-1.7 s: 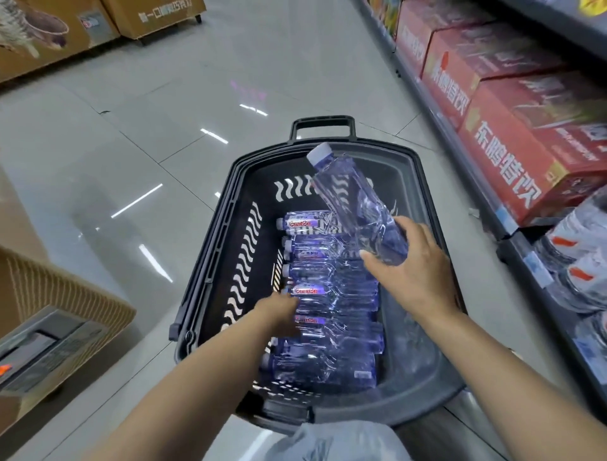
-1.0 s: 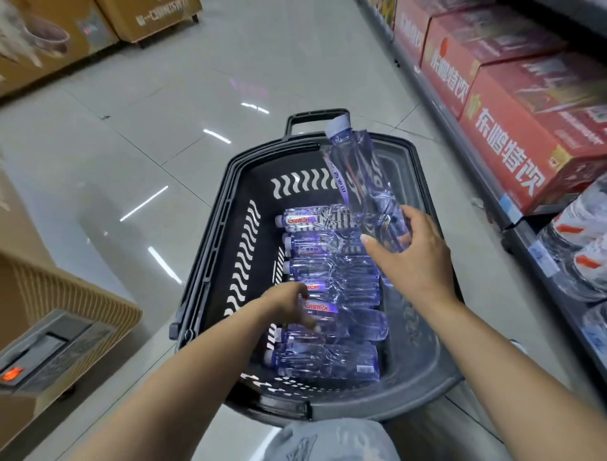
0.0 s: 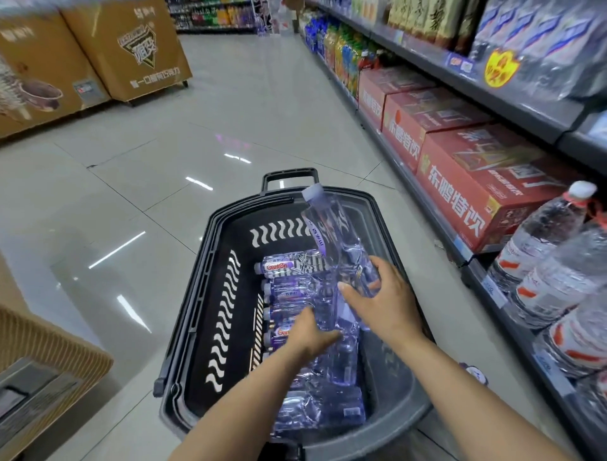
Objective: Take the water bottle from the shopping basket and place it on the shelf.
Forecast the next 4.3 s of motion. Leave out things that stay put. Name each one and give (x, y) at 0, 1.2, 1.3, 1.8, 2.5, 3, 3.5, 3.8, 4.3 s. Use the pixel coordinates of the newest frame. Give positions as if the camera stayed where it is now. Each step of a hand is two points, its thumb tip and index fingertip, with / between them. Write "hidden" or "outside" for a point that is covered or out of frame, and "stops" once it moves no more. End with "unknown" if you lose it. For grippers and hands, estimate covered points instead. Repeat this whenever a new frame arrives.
purple Ganten water bottle: (340, 244) (462, 194) (570, 152) hidden outside outside outside outside outside
purple Ganten water bottle: (343, 337) (324, 202) (369, 166) outside outside outside outside outside outside
left hand: (342, 333)/(311, 306) (355, 222)/(320, 195) (429, 189)/(367, 158) outside outside outside outside outside outside
right hand: (339, 283)/(365, 256) (441, 244)/(471, 206) (550, 217)/(567, 171) unknown

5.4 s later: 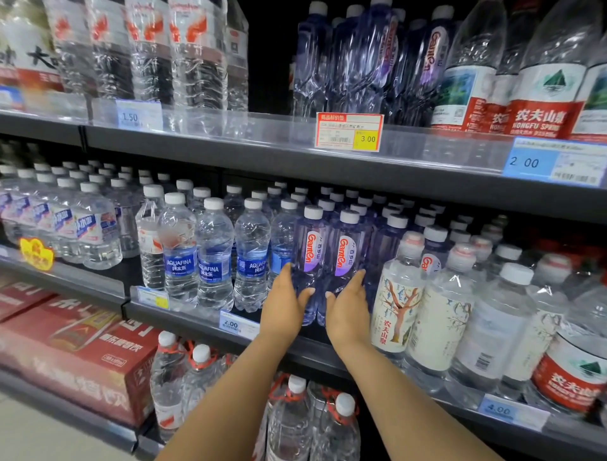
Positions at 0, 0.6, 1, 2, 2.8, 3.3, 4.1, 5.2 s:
purple Ganten water bottle: (343, 266) (339, 282) stops
left hand: (309, 285)/(291, 262) (201, 403)/(183, 358) outside unknown
right hand: (330, 290)/(364, 267) (260, 362)/(272, 311) outside outside unknown

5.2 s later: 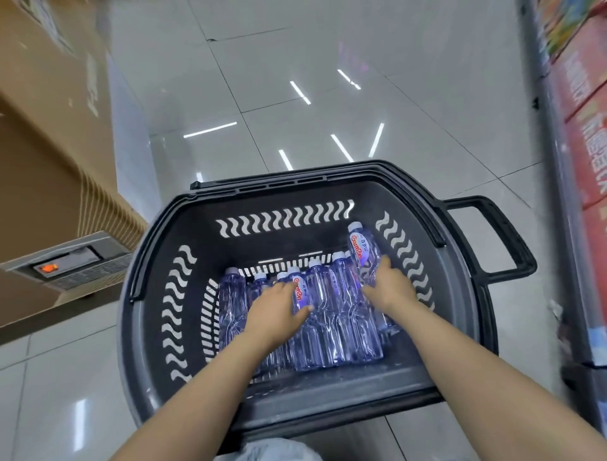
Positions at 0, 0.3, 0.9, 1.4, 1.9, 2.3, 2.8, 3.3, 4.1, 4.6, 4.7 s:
purple Ganten water bottle: (369, 271) (389, 254) (405, 255) (478, 236) hidden hidden hidden hidden hidden hidden hidden
purple Ganten water bottle: (353, 309) (353, 309) (354, 301) (349, 266) (543, 255) hidden hidden hidden hidden hidden hidden
left hand: (313, 303)/(295, 275) (349, 304)/(326, 295) (371, 305)/(343, 306) (361, 291)/(340, 262) (560, 314)/(520, 217) unknown
right hand: (366, 285)/(388, 256) (375, 273)/(403, 233) (385, 278)/(419, 239) (426, 260)/(479, 213) outside unknown

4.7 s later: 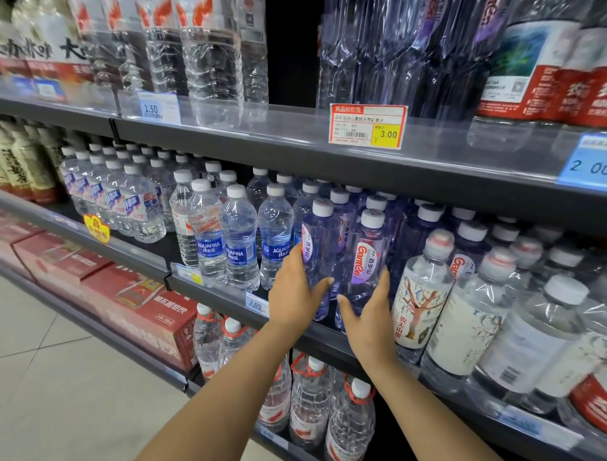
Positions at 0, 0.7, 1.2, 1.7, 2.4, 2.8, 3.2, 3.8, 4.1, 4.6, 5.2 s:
purple Ganten water bottle: (363, 268) (338, 260) (334, 267) stops
purple Ganten water bottle: (319, 258) (305, 251) stops
left hand: (332, 277)/(303, 246) (315, 278)/(288, 242) (289, 313)/(270, 276) outside outside outside outside outside unknown
right hand: (341, 293)/(385, 264) (322, 289)/(355, 268) (314, 321)/(349, 283) outside outside outside outside outside outside outside outside

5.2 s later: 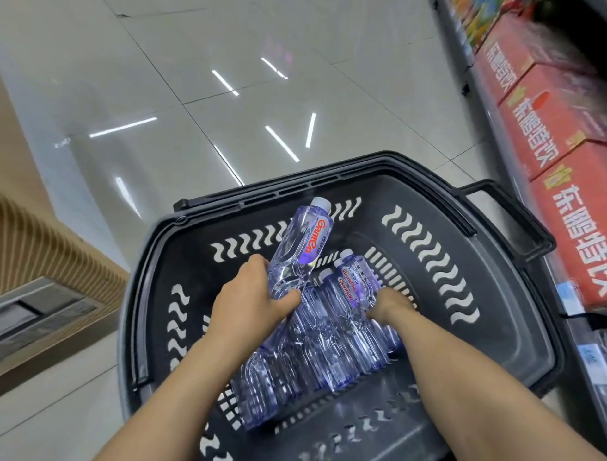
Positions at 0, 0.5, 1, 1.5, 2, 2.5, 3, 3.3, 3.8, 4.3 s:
purple Ganten water bottle: (292, 264) (330, 248) hidden hidden hidden hidden hidden hidden hidden hidden
purple Ganten water bottle: (368, 298) (401, 257) hidden hidden hidden hidden hidden hidden hidden hidden
left hand: (300, 285)/(271, 273) (339, 277)/(311, 254) outside unknown
right hand: (366, 313)/(379, 308) (388, 282)/(414, 264) unknown

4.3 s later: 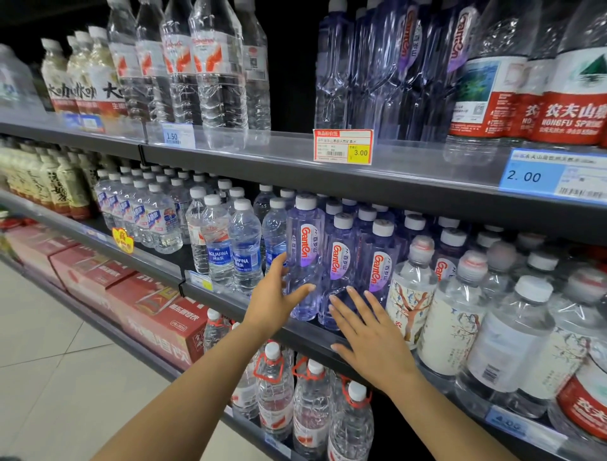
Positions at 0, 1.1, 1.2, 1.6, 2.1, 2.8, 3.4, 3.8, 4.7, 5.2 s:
purple Ganten water bottle: (304, 257) (317, 268) (312, 262) (325, 161) outside (420, 51) (427, 34) hidden hidden hidden
left hand: (314, 284)/(291, 253) (316, 302)/(302, 261) (314, 298)/(297, 253) (307, 238)/(291, 168) (388, 30)/outside (413, 58)/(391, 10) (350, 103)/(342, 49) (3, 423)/(15, 361) outside outside
right hand: (334, 344)/(336, 306) (323, 321)/(335, 283) (319, 310)/(334, 266) (285, 223)/(330, 147) (366, 18)/outside (402, 68)/(424, 24) (376, 97)/(392, 51) (65, 400)/(81, 333) outside outside

